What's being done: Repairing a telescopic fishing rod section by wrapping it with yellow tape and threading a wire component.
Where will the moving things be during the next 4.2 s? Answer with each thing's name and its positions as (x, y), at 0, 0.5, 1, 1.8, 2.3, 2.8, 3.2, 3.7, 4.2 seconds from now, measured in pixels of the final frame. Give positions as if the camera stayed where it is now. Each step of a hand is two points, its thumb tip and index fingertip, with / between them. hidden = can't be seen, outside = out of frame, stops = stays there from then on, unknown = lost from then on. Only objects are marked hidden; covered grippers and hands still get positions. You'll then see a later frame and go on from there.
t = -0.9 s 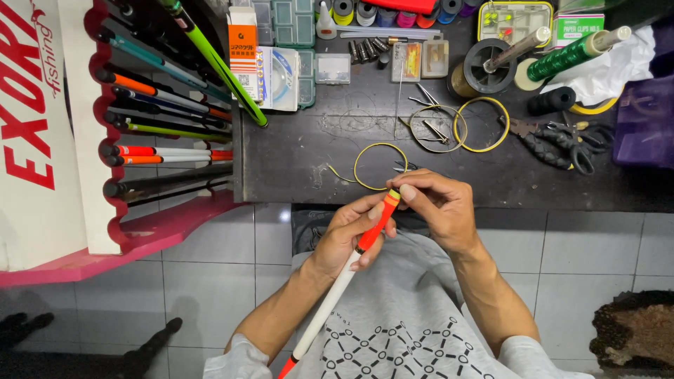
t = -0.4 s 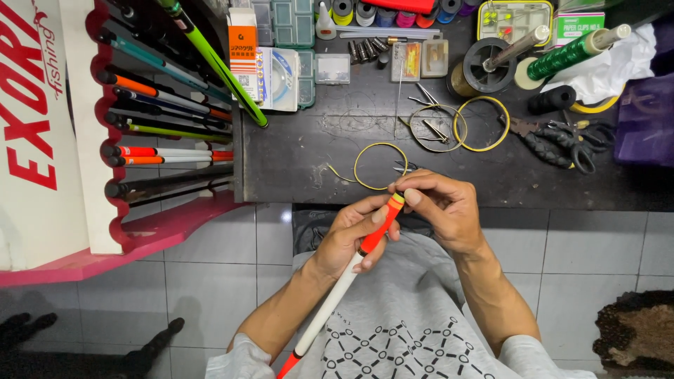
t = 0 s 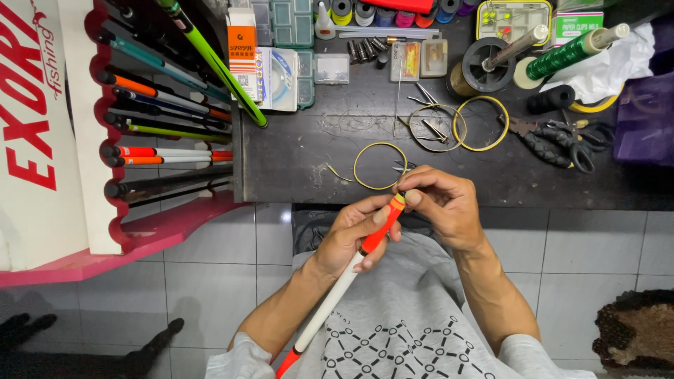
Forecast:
white and orange telescopic fishing rod: (360, 255) (352, 250) (343, 254) (347, 258) (345, 262) (342, 270) (340, 275) (336, 269) (308, 310)
left hand: (383, 210)/(402, 202) (373, 202)/(386, 194) (361, 213)/(371, 205) (365, 214)/(377, 204) (368, 220)/(383, 207) (368, 232)/(389, 216) (363, 238)/(387, 223) (357, 237)/(368, 216) (334, 249)/(335, 259)
right hand: (406, 194)/(401, 188) (389, 183)/(379, 179) (375, 193)/(370, 184) (398, 161)/(391, 150) (391, 194)/(398, 152) (400, 203)/(405, 154) (397, 209)/(399, 164) (401, 162)/(404, 134) (404, 138)/(410, 114)

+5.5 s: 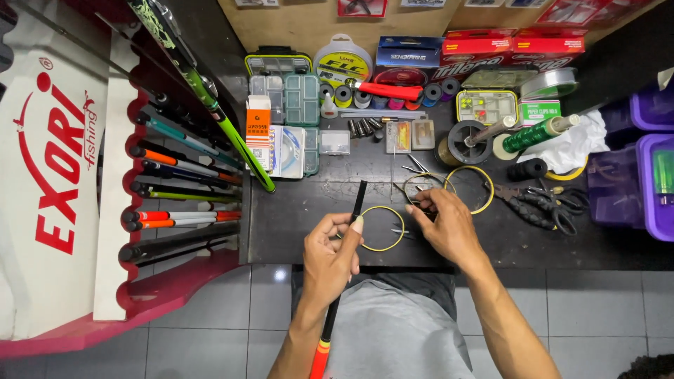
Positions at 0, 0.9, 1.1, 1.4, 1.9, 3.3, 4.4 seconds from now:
white and orange telescopic fishing rod: (319, 360) (328, 362) (325, 374) outside outside outside (359, 368)
wide yellow tape roll: (428, 193) (451, 210) (436, 234) (438, 243) (462, 192) stops
narrow yellow tape roll: (380, 228) (380, 228) (380, 228) (380, 228) (380, 228) (443, 229) (463, 234)
left hand: (356, 224)/(358, 220) (381, 234)/(373, 236) (385, 244)/(383, 237) (378, 240)/(380, 237) (360, 239)/(364, 236) (363, 227)/(388, 244) (428, 213)/(442, 231)
right hand: (410, 211)/(417, 201) (453, 216)/(452, 217) (449, 236)/(445, 231) (444, 244)/(440, 245) (431, 211)/(438, 201) (462, 242)/(448, 224) (480, 232)/(474, 222)

